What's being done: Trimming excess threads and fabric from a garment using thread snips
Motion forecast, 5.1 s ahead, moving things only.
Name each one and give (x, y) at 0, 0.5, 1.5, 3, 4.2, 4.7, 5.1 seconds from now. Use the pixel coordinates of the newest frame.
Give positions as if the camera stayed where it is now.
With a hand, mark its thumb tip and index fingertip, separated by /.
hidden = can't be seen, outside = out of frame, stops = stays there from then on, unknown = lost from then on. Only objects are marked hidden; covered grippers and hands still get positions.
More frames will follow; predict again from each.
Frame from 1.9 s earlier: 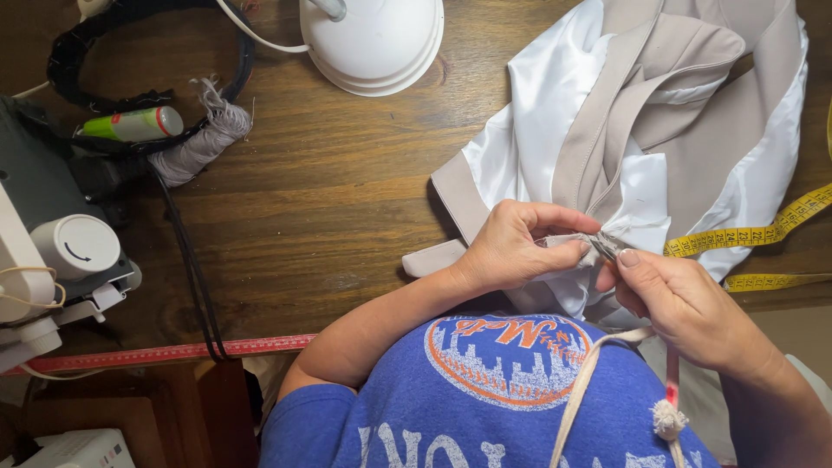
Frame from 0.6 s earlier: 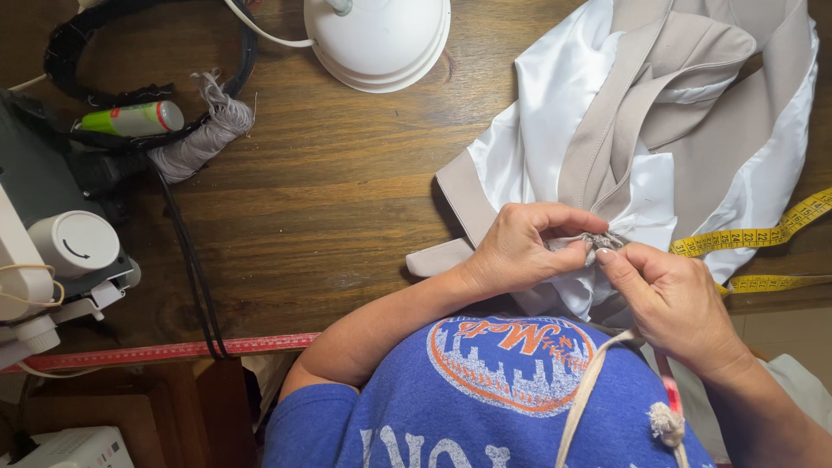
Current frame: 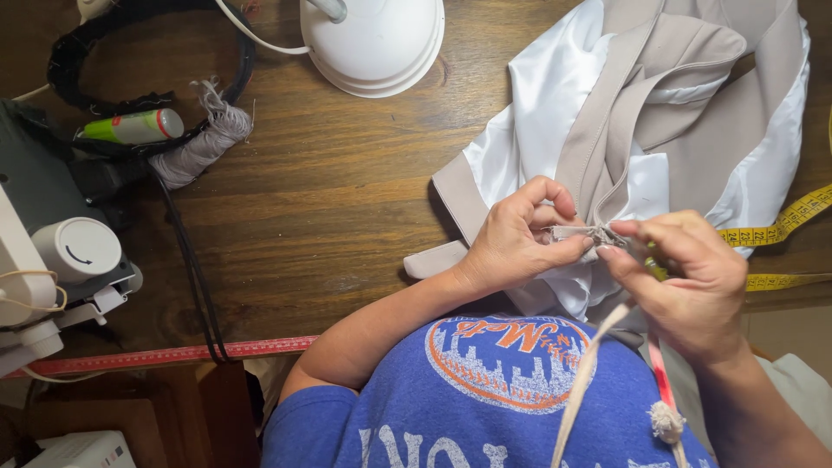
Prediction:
green-handled thread snips on a cord: (643, 257) (619, 245) (662, 239) (615, 247) (631, 276) (630, 270) (625, 267)
left hand: (588, 241)/(564, 219) (596, 245)/(594, 245) (592, 244)/(598, 237) stops
right hand: (607, 251)/(622, 222) (619, 253)/(616, 234) (629, 235)/(629, 241) (621, 251)/(614, 292) (622, 257)/(616, 292) (620, 257)/(609, 292) (614, 253)/(607, 289)

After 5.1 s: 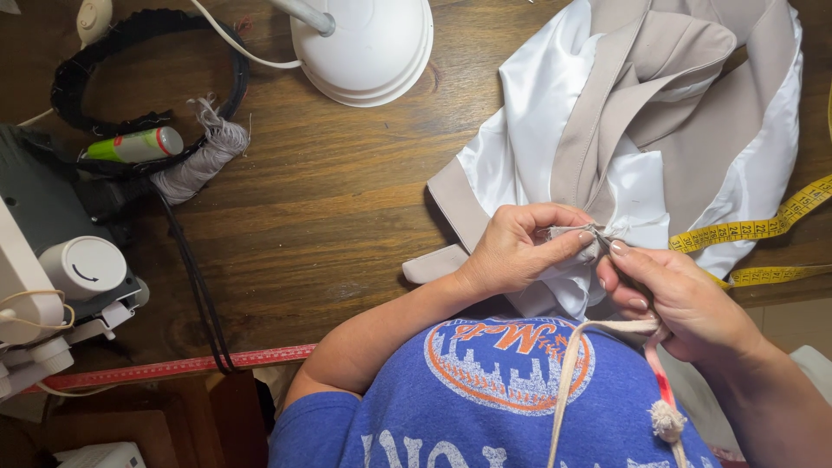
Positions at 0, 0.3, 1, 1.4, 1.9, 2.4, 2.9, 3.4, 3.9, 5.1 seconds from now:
green-handled thread snips on a cord: (624, 264) (624, 264) (617, 256) (615, 260) (626, 267) (614, 252) (633, 233) (631, 233) (628, 224) (646, 206)
left hand: (586, 236)/(592, 231) (583, 237)/(591, 232) (587, 239)/(591, 234) (585, 238)/(590, 235) (587, 241)/(594, 236) (584, 238)/(592, 234) (587, 246)/(590, 236) (594, 254)/(591, 250) (584, 252)/(589, 248) (583, 244)/(594, 225)
right hand: (613, 250)/(607, 287) (614, 245)/(613, 284) (613, 247)/(603, 286) (611, 246)/(608, 286) (617, 247)/(610, 287) (615, 246)/(616, 289) (603, 226)/(605, 237) (601, 237)/(604, 247) (599, 231)/(595, 248) (612, 212)/(607, 221)

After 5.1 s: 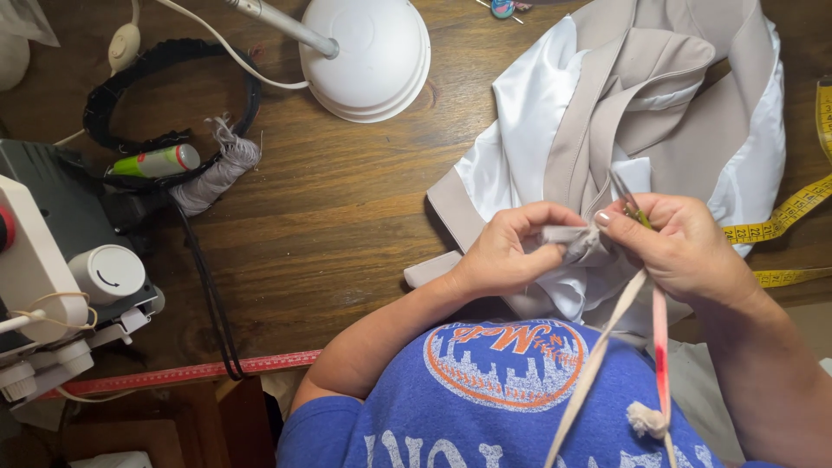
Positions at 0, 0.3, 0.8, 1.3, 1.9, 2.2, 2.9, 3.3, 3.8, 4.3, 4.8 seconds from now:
beige garment with white satin lining: (619, 160) (619, 160) (616, 158) (614, 158) (612, 159) (612, 159) (614, 160) (614, 159) (617, 168) (623, 177) (616, 169)
green-handled thread snips on a cord: (634, 211) (649, 223) (634, 227) (601, 245) (621, 225) (613, 240) (608, 241) (607, 238) (657, 285) (637, 260) (590, 178)
left hand: (574, 247)/(584, 230) (568, 236)/(581, 215) (562, 225)/(561, 215) (561, 229)/(570, 217) (553, 232)/(570, 219) (563, 238)/(564, 227) (566, 231)/(566, 234) (572, 237)/(568, 235) (567, 304)/(569, 294) (576, 284)/(563, 239) (535, 234)/(536, 231)
right hand: (602, 218)/(598, 226) (608, 240)/(601, 216) (584, 234)/(605, 210) (577, 229)/(590, 226) (592, 229)/(586, 227) (582, 239)/(586, 232) (575, 245)/(583, 253) (580, 241)/(578, 247) (597, 280)/(617, 254) (602, 248)/(601, 232) (559, 178)/(564, 164)

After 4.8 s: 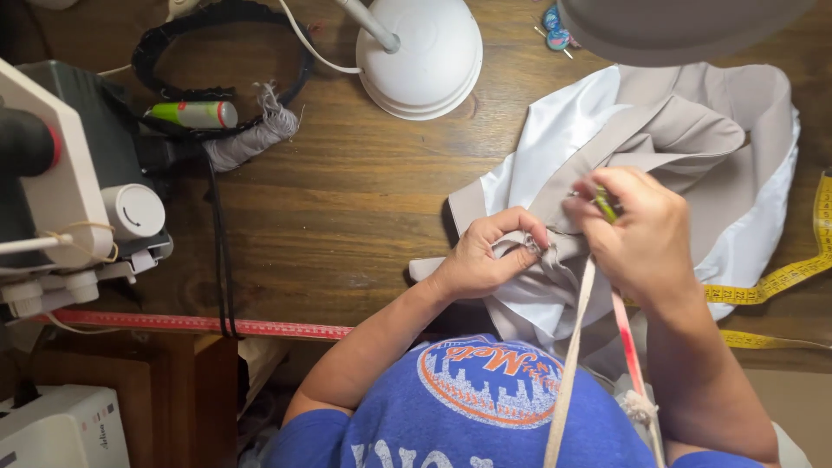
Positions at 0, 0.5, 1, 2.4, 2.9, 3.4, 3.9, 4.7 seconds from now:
beige garment with white satin lining: (630, 202) (618, 170) (606, 170) (605, 173) (604, 169) (604, 174) stops
green-handled thread snips on a cord: (603, 205) (590, 242) (619, 214) (595, 240) (608, 237) (610, 244) (604, 248) (607, 257)
left hand: (543, 247)/(543, 245) (545, 226)/(543, 223) (545, 228)/(538, 213) (553, 222)/(573, 203) (559, 231)/(575, 207) (568, 242)/(584, 218) (569, 244)/(586, 225) (567, 248)/(587, 234)
right hand: (574, 199)/(582, 188) (568, 228)/(570, 215) (580, 200)/(594, 197) (597, 252)/(600, 274) (608, 250)/(616, 262) (596, 267)/(626, 277) (595, 272)/(634, 273) (599, 277)/(637, 284)

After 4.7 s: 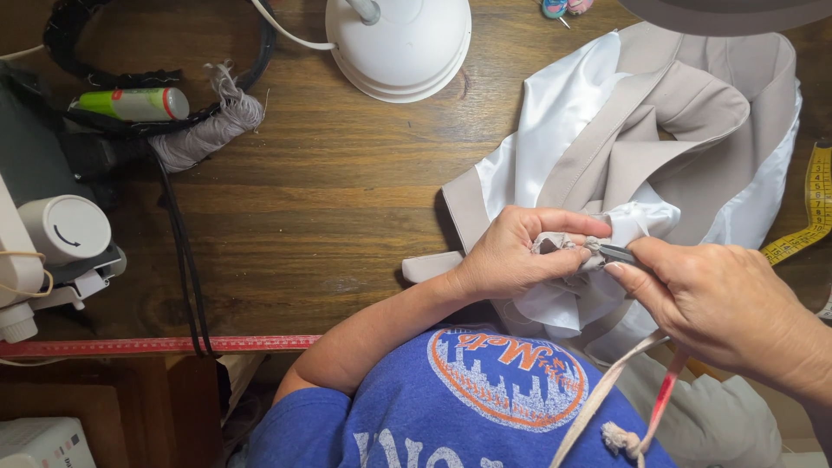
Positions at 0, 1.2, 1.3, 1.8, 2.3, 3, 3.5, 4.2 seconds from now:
green-handled thread snips on a cord: (624, 256) (728, 229) (666, 233) (652, 273) (633, 257) stops
right hand: (618, 278)/(656, 284) (687, 221)/(688, 209) (638, 239)/(650, 241) (657, 294)/(641, 235) (639, 263)/(648, 247) (635, 264)/(648, 250) (633, 261)/(659, 270) (636, 263)/(659, 261)

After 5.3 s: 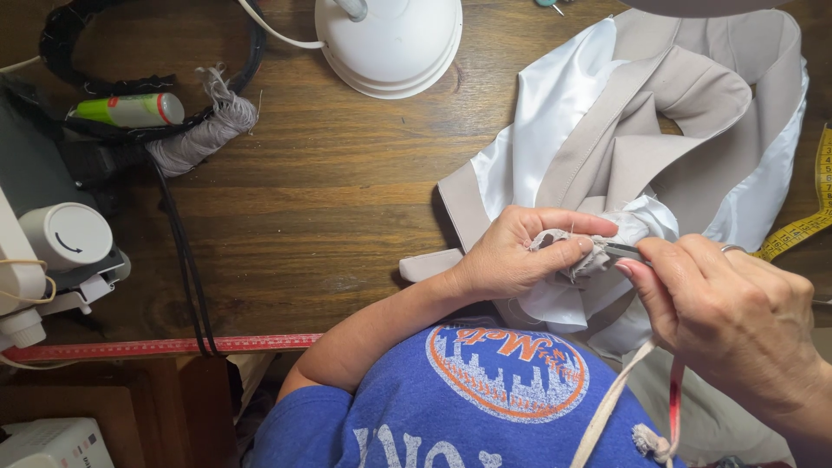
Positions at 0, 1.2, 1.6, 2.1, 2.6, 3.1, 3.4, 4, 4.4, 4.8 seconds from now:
green-handled thread snips on a cord: (629, 252) (632, 239) (625, 237) (649, 229) (631, 298) (633, 302) (631, 305) (663, 286) (664, 268) (655, 270)
left hand: (589, 242)/(615, 233) (603, 258)/(573, 257) (585, 238)/(562, 249) (583, 245)/(584, 255) (593, 252)/(593, 262) (597, 251)/(579, 264) (601, 257)/(596, 260) (598, 264)/(599, 270) (599, 255)/(599, 259) (597, 260)/(600, 261)
right hand: (630, 258)/(651, 254) (609, 239)/(608, 238) (613, 244)/(605, 236) (622, 236)/(609, 220) (638, 283)/(608, 313) (620, 275)/(615, 310) (620, 276)/(617, 317) (626, 278)/(630, 256) (623, 258)/(625, 258) (619, 260)/(629, 257)

